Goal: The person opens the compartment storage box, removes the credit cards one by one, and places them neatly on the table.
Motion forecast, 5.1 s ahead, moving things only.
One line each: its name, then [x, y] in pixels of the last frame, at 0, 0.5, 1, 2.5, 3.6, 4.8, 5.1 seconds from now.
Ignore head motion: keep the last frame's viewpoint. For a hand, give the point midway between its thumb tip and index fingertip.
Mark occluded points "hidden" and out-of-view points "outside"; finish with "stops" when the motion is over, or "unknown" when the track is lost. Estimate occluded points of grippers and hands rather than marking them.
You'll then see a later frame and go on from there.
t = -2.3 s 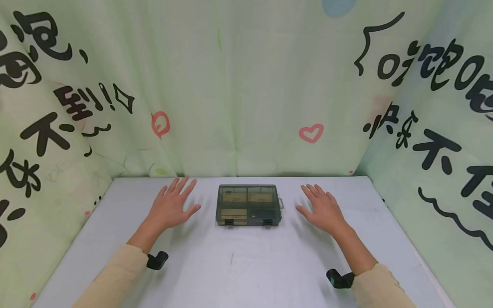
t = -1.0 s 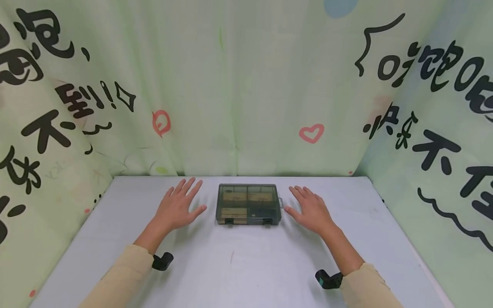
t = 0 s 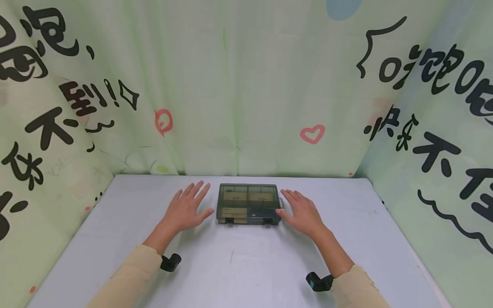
right hand: [285, 199] [283, 201] [278, 202] [277, 205] [282, 205] stops

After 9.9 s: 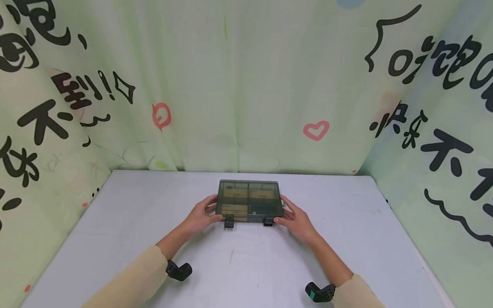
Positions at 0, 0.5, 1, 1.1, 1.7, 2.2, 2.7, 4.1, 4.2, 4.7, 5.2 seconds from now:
right hand: [283, 205] [285, 201] [286, 197] [286, 196] [288, 189] [288, 183] [288, 177] [286, 175] [286, 175] [283, 176] [280, 180]

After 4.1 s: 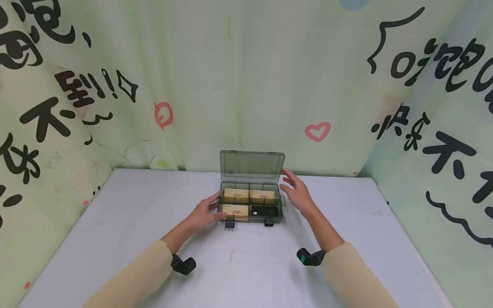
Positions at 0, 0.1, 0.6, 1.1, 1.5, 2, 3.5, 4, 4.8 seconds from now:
right hand: [287, 175] [287, 175] [284, 177] [282, 181] [282, 184] [281, 192] [275, 205] stops

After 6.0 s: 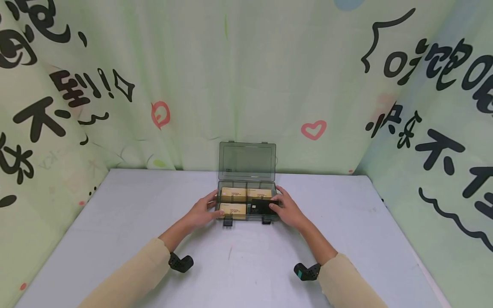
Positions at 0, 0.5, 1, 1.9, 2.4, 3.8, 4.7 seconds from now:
black credit card: [264, 206] [266, 204] [270, 197] [282, 197] [291, 200] [298, 211] [297, 213]
right hand: [276, 203] [278, 200] [283, 193] [294, 193] [302, 195] [307, 205] [306, 208]

